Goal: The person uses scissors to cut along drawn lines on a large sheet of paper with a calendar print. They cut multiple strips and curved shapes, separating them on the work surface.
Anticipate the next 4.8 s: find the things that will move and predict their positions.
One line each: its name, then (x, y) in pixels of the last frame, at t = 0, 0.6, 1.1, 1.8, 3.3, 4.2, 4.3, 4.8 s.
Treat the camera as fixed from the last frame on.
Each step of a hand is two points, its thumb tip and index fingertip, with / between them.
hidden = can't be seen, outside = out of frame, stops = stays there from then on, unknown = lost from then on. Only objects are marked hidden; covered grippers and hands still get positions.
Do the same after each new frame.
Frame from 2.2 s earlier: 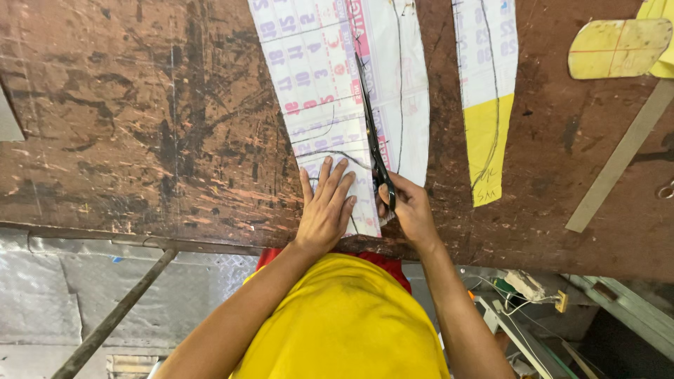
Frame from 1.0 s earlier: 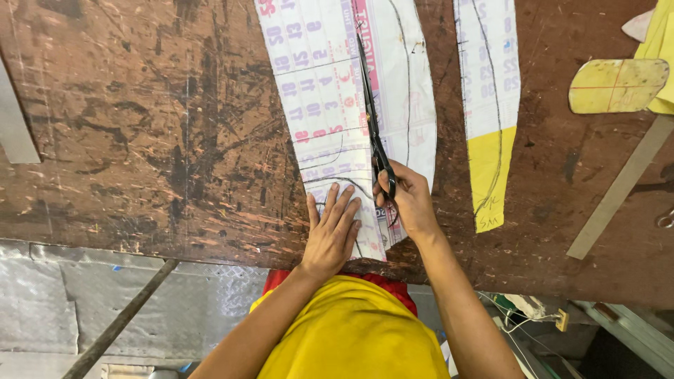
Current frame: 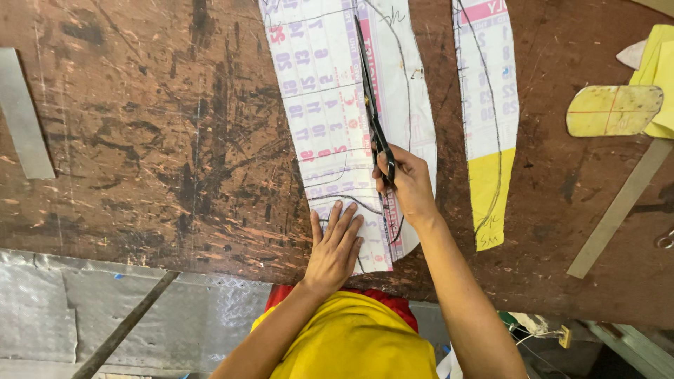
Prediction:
black tailor scissors: (372, 107) (372, 85) (365, 57) (407, 76) (534, 190) stops
wide calendar paper strip: (327, 128) (327, 128) (327, 128) (327, 128) (285, 111) (308, 128) (321, 124) (352, 84)
left hand: (359, 241)/(360, 218) (359, 240)/(361, 217) (358, 239)/(359, 216) (356, 238)/(357, 214) (295, 61)/(296, 13) (329, 28)/outside (352, 56)/(347, 7) outside
right hand: (380, 157)/(370, 152) (380, 136)/(370, 140) (376, 113)/(365, 112) (406, 132)/(397, 125) (332, 233)/(354, 191) (361, 111)/(411, 46) (374, 67)/(404, 5) (573, 23)/outside

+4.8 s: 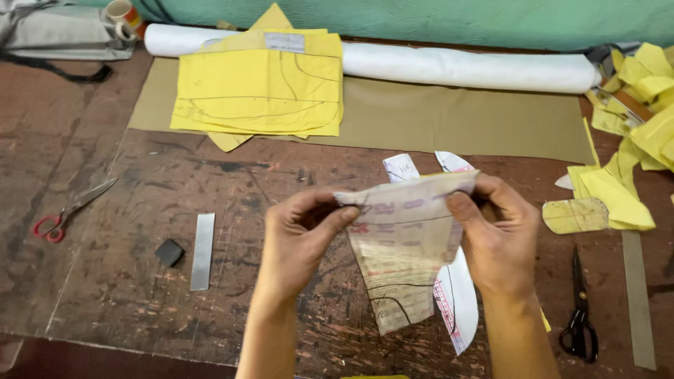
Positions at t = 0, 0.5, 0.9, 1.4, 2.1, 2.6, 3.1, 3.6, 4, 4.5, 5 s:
wide calendar paper strip: (400, 247) (409, 253) (405, 249) (425, 273) (346, 226) (335, 262) (332, 265) (332, 257) (331, 266) stops
left hand: (350, 217)/(352, 202) (360, 211)/(362, 209) (341, 206)/(346, 202) (353, 247)/(355, 219) (323, 138)/(323, 134) (287, 184)/(286, 180) (284, 194)/(284, 191) (284, 190)/(285, 191) (283, 190)/(283, 188) (332, 265)/(325, 241) (339, 266)/(335, 237)
right hand: (451, 201)/(455, 185) (480, 209)/(486, 200) (481, 223)/(495, 206) (488, 254)/(489, 247) (450, 316)/(454, 296) (392, 285)/(396, 271) (388, 285)/(396, 274) (339, 309)/(328, 287) (344, 300)/(349, 272) (342, 295)/(354, 264) (354, 304)/(369, 272)

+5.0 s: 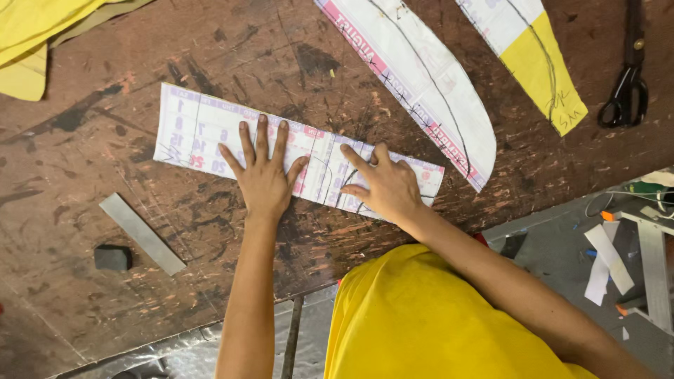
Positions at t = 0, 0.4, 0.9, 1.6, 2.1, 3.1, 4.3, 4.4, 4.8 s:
black tailor scissors: (633, 58) (633, 58) (633, 58) (633, 58) (633, 58) (633, 58) (633, 58) outside outside
curved calendar paper piece: (423, 76) (423, 76) (423, 76) (423, 76) (423, 76) (423, 76) (423, 76) (466, 43) (400, 69)
white and yellow paper strip: (521, 34) (521, 34) (521, 34) (521, 34) (521, 34) (521, 34) (521, 34) (521, 34) (571, 4)
left hand: (306, 157)/(283, 121) (302, 160)/(279, 127) (244, 140)/(213, 112) (205, 133)/(168, 110) (367, 194)/(354, 162) (286, 160)/(255, 134) (530, 123)/(527, 91) (523, 120)/(518, 92) (610, 91)/(575, 47)
right hand: (345, 192)/(346, 146) (381, 218)/(381, 179) (348, 221)/(328, 198) (416, 240)/(412, 206) (430, 237)/(444, 195) (413, 247)/(413, 208) (663, 66)/outside (665, 59)/outside (636, 53)/(668, 34)

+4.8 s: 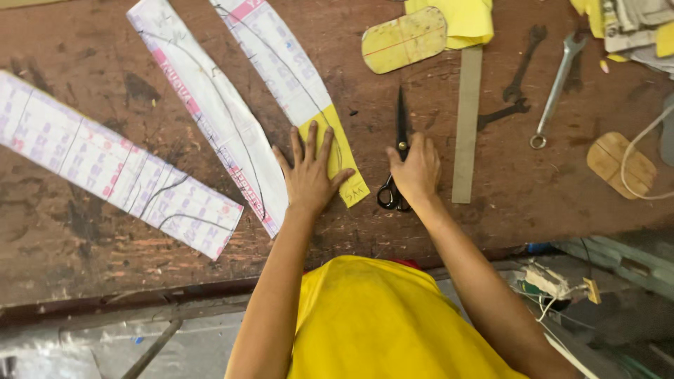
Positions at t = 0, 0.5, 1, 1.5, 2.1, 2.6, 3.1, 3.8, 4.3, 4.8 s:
black tailor scissors: (401, 151) (399, 130) stops
curved calendar paper piece: (221, 114) (221, 114) (221, 114) (221, 114) (221, 114) (221, 114) (221, 114) (221, 114) (221, 114) (242, 116)
small black crayon: (353, 113) (353, 113) (320, 107) (259, 77) (267, 81) (276, 79) (280, 116) (287, 108) (297, 110) (319, 130)
left hand: (353, 172)/(327, 130) (275, 162)/(240, 128) (285, 135)/(262, 95) (288, 134)/(265, 71) (290, 133)/(267, 70) (291, 135)/(269, 72) (293, 140)/(270, 71) (296, 141)/(271, 73) (295, 141)/(272, 74) (208, 90)/(201, 48)
right hand: (389, 150)/(412, 142) (364, 119)/(363, 101) (330, 105)/(330, 98) (278, 90)/(273, 83) (290, 93)/(285, 89) (298, 86)/(294, 82) (297, 117)/(293, 113) (306, 122)/(305, 119) (310, 118)/(308, 113) (327, 137)/(326, 133)

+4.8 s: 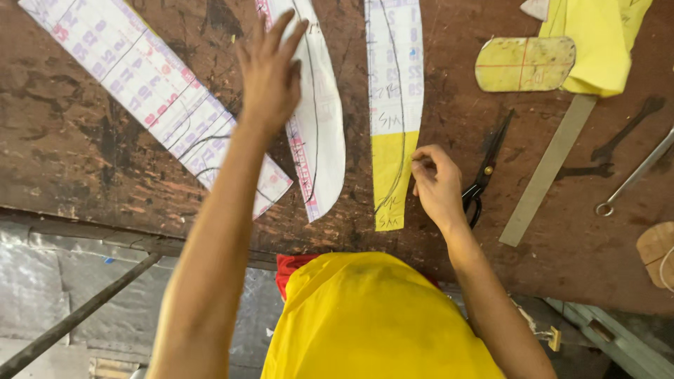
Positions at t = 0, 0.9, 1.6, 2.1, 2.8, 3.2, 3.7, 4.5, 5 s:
curved calendar paper piece: (314, 100) outside (288, 46) (277, 64) (276, 109) stops
white and yellow paper strip: (396, 97) (503, 90) (496, 81) stops
small black crayon: (423, 163) hidden (402, 151) (390, 159) (340, 137) (331, 133) (343, 144) (348, 160) (351, 160)
left hand: (300, 68)/(314, 21) outside (290, 81)/(285, 57) (280, 102)/(262, 63) (333, 164)/(305, 96) (334, 166)/(307, 98) (334, 163)/(308, 95) (334, 176)/(305, 97) (334, 177)/(306, 98)
right hand: (411, 162)/(411, 157) (440, 157)/(432, 128) (393, 155)/(397, 138) (382, 162)/(383, 156) (332, 137)/(330, 128) (329, 134)/(326, 128) (339, 139)/(335, 132) (341, 158)/(340, 152) (348, 162)/(346, 158)

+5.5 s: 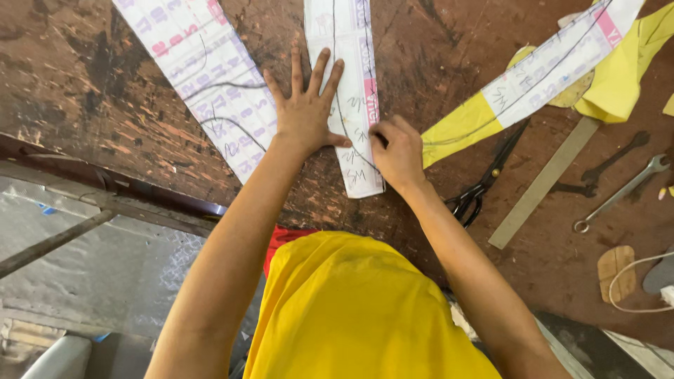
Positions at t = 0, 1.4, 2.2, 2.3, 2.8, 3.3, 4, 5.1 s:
black tailor scissors: (490, 178) (490, 178) (477, 222) (453, 226) (438, 204) (431, 199) (421, 199) (397, 196)
left hand: (347, 148)/(337, 57) (359, 189)/(334, 126) (356, 188)/(335, 119) (356, 187)/(334, 120) (359, 188)/(338, 119) (360, 189)/(338, 122) stops
right hand: (375, 133)/(373, 128) (470, 208)/(490, 199) (501, 252)/(477, 244) (485, 256)/(466, 252) (476, 230)/(460, 217) (472, 227)/(458, 213) (460, 227)/(442, 213) (424, 230)/(413, 217)

